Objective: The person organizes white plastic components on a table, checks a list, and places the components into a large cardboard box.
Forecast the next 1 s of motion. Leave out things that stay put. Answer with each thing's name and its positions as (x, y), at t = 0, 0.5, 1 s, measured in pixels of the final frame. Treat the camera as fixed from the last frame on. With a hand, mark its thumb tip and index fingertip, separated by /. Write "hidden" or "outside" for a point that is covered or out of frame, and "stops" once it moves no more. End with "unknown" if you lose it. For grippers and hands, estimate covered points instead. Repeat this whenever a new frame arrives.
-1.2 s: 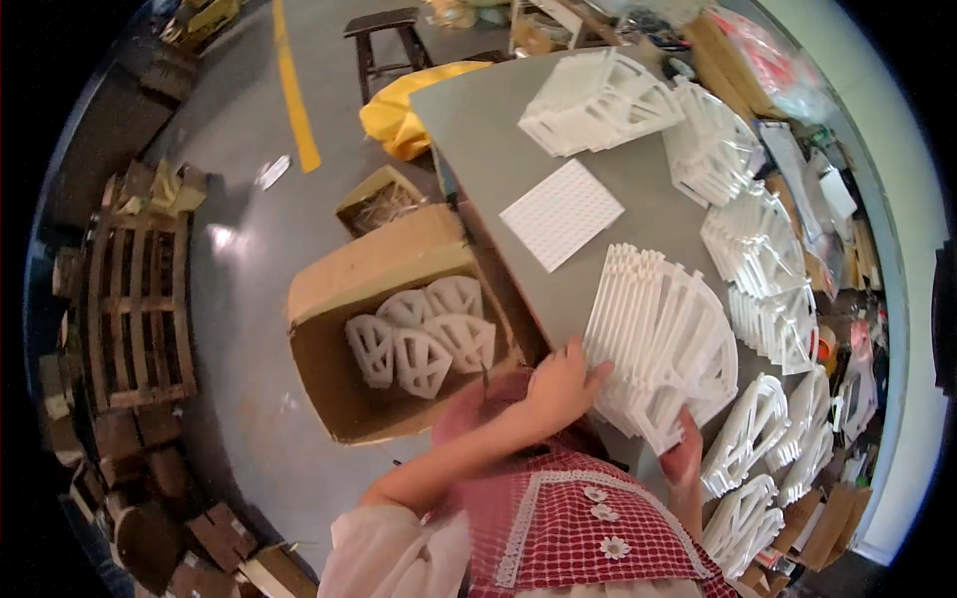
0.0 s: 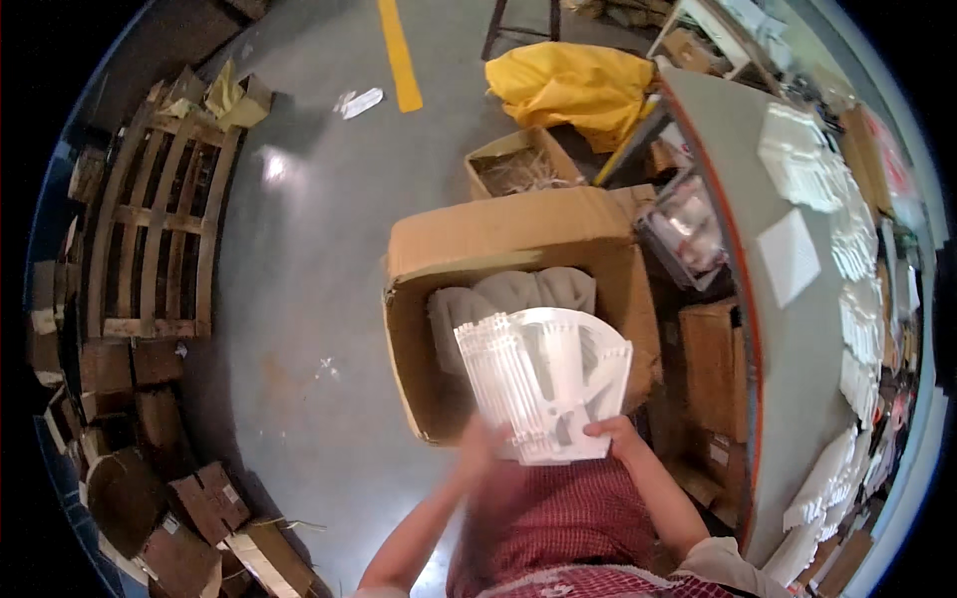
stack of white fan-shaped plastic components: (544, 384) (473, 364) (465, 370)
left hand: (507, 426)/(499, 408) (450, 383)/(451, 384) (446, 401)/(437, 401)
right hand: (587, 430)/(572, 412) (488, 393)/(487, 392) (482, 400)/(493, 383)

